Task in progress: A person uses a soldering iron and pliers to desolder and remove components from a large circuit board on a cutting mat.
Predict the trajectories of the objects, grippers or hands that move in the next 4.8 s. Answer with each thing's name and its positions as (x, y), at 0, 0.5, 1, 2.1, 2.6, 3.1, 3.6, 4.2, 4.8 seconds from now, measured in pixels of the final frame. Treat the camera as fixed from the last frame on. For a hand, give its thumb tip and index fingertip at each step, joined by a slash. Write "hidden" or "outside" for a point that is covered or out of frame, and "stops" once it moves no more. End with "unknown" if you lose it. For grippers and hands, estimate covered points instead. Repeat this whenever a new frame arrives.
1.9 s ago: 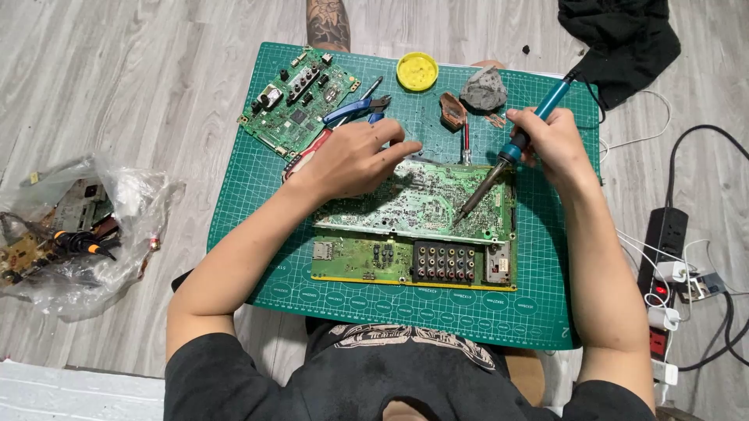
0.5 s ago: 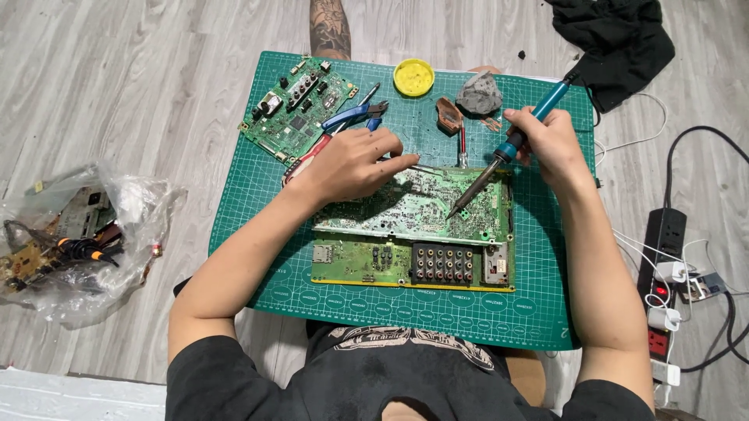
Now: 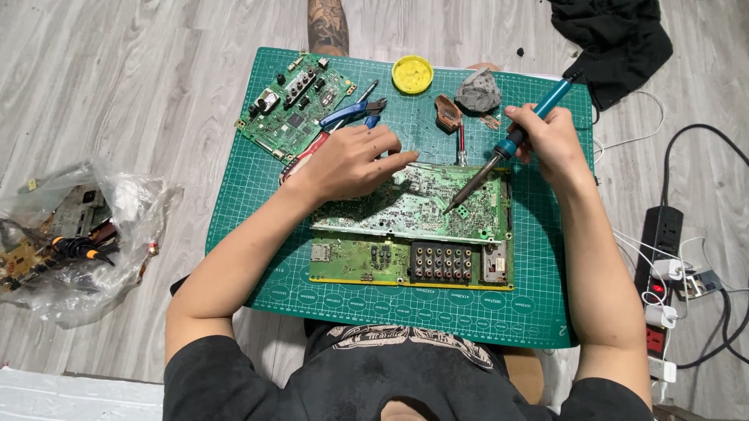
teal-handled soldering iron: (506, 147) (510, 144) (516, 137) (514, 137) (512, 137) (514, 135) (516, 133) (508, 135) (505, 138)
metal tweezers: (410, 164) (411, 156) (404, 156) (405, 159) (405, 155) (404, 156) (404, 154) (389, 153) (394, 164)
left hand: (402, 158)/(411, 156) (401, 148)/(412, 144) (392, 164)/(401, 145) (393, 161)/(401, 148) (394, 158)/(400, 146) (394, 161)/(398, 147) (396, 158)/(398, 145) (383, 158)/(381, 145) (383, 168)/(386, 153)
right hand: (511, 107)/(514, 130) (510, 109)/(523, 129) (524, 104)/(536, 121) (522, 104)/(533, 122) (522, 105)/(534, 122) (525, 102)/(533, 119) (523, 106)/(525, 100) (517, 107)/(524, 117) (511, 111)/(524, 123)

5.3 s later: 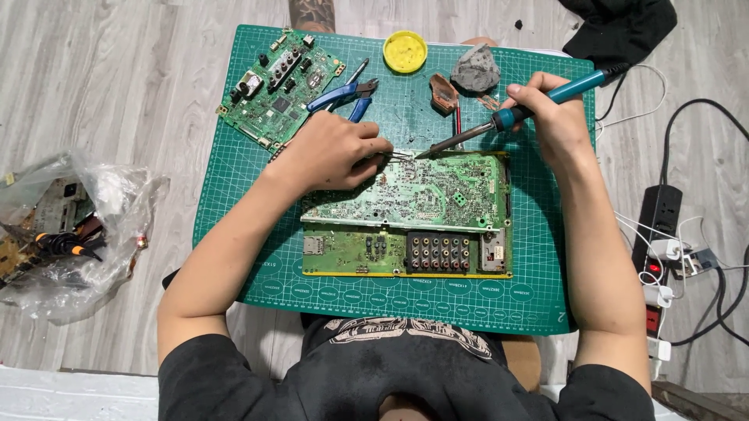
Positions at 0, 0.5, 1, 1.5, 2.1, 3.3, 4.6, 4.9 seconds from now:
teal-handled soldering iron: (504, 119) (505, 119) (506, 118) (552, 81) (532, 70) (518, 74) stops
metal tweezers: (390, 153) (392, 156) (394, 157) (393, 151) (373, 127) (371, 134) stops
blue-handled cutting pliers: (350, 96) (350, 96) (350, 96) (350, 96) (350, 96) (352, 93) (361, 41) (404, 59)
left hand: (376, 158)/(385, 144) (383, 156)/(383, 148) (385, 154)/(382, 148) (378, 148)/(379, 144) (368, 122)/(375, 97) (326, 97)/(329, 77) (338, 77)/(318, 43) (372, 110)/(360, 68)
right hand: (514, 89)/(526, 103) (516, 87)/(529, 101) (516, 87)/(530, 102) (596, 49)/(573, 71) (573, 60)/(553, 70) (547, 81)/(532, 88) (504, 116)/(510, 137) (452, 143)/(439, 140)

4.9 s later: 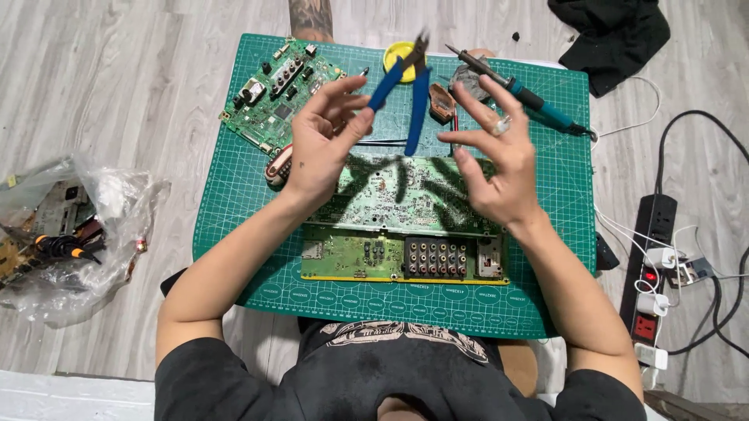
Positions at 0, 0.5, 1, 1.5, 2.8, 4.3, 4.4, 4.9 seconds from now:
blue-handled cutting pliers: (408, 75) (397, 71) (448, 152) (501, 131) (449, 169) (450, 165) (449, 163) (460, 151)
left hand: (375, 120)/(364, 80) (363, 108)/(356, 80) (405, 158)/(401, 113) (395, 140)/(396, 132) (356, 123)/(349, 127) (357, 125)/(356, 135) (360, 122)/(357, 133) (361, 112)/(357, 128)
right hand: (453, 153)/(440, 150) (516, 139)/(492, 98) (423, 211)/(423, 123) (467, 190)/(458, 112) (439, 176)/(449, 138) (444, 173)/(459, 153) (444, 170)/(458, 154) (451, 156)/(461, 127)

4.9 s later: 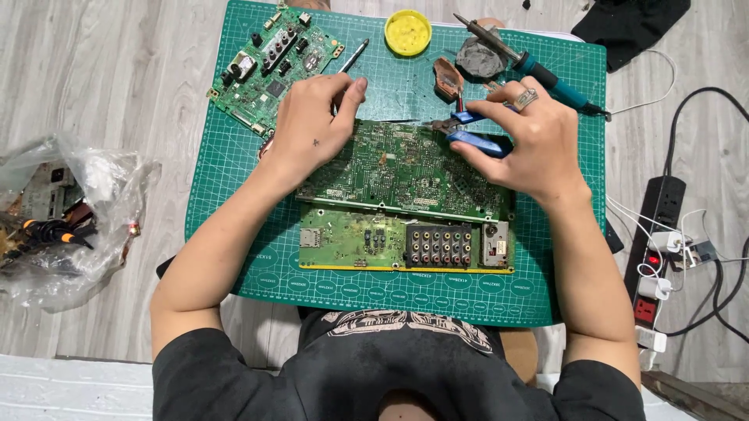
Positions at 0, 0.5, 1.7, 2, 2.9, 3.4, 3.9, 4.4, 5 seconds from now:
blue-handled cutting pliers: (468, 130) (463, 136) (456, 139) (463, 127) (463, 137) (460, 139) (473, 123) (465, 135) (460, 136)
left hand: (359, 84)/(355, 103) (360, 82)/(354, 102) (361, 79)/(358, 98) (361, 79)/(358, 95) (361, 79)/(357, 100) (360, 78)/(355, 98) (360, 78)/(353, 96) (358, 78)/(354, 96) (355, 68)/(354, 98)
right hand: (457, 135)/(469, 102) (454, 139)/(464, 102) (451, 139)/(463, 126) (464, 126)/(470, 127) (456, 137)/(466, 106) (456, 142)/(467, 117) (466, 128)/(477, 102) (457, 136)/(466, 106) (456, 143)/(467, 122)

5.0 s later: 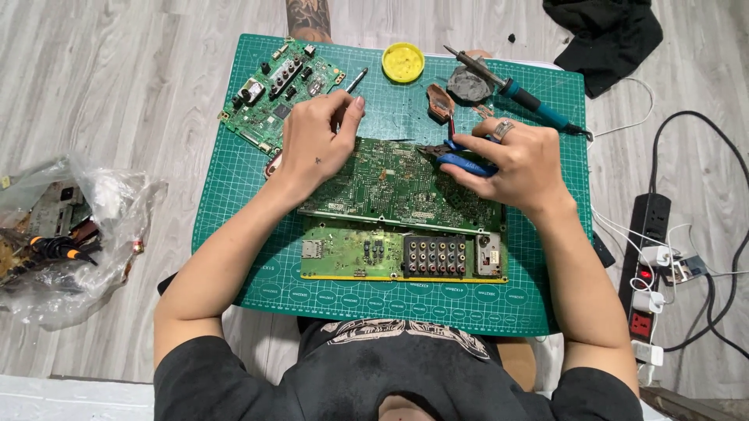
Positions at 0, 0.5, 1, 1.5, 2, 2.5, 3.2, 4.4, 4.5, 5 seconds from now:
blue-handled cutting pliers: (453, 156) (454, 141) (454, 149) (454, 153) (457, 150) (456, 147) (452, 156) (456, 157) (455, 156) (465, 140)
right hand: (449, 162)/(458, 143) (464, 136)/(461, 149) (448, 151)/(458, 128) (447, 158)/(455, 130) (450, 160)/(456, 145) (453, 156)/(457, 128) (448, 162)/(454, 138) (453, 160)/(456, 152) (454, 157)/(458, 152) (462, 149)/(462, 128)

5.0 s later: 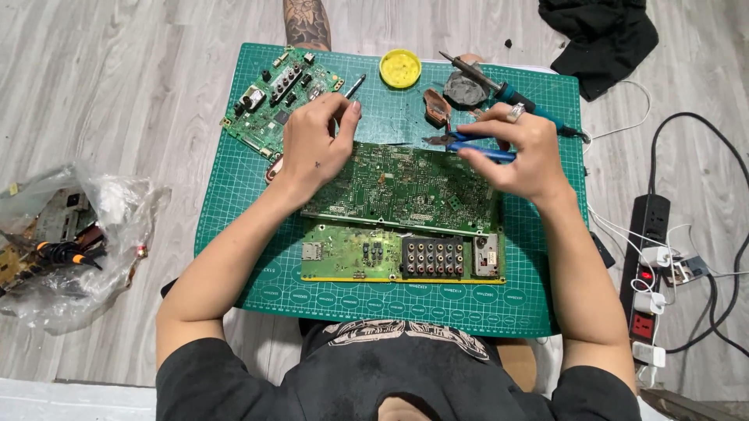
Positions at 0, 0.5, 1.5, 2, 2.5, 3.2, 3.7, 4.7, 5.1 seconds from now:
blue-handled cutting pliers: (461, 143) (451, 156) (449, 156) (454, 147) (451, 156) (449, 162) (463, 141) (451, 158) (449, 160)
right hand: (458, 152)/(459, 131) (444, 163)/(450, 139) (449, 157)/(448, 157) (452, 155)/(459, 137) (446, 165)/(452, 145) (447, 166)/(448, 156) (467, 146)/(463, 139) (446, 168)/(448, 144) (446, 169)/(446, 152)

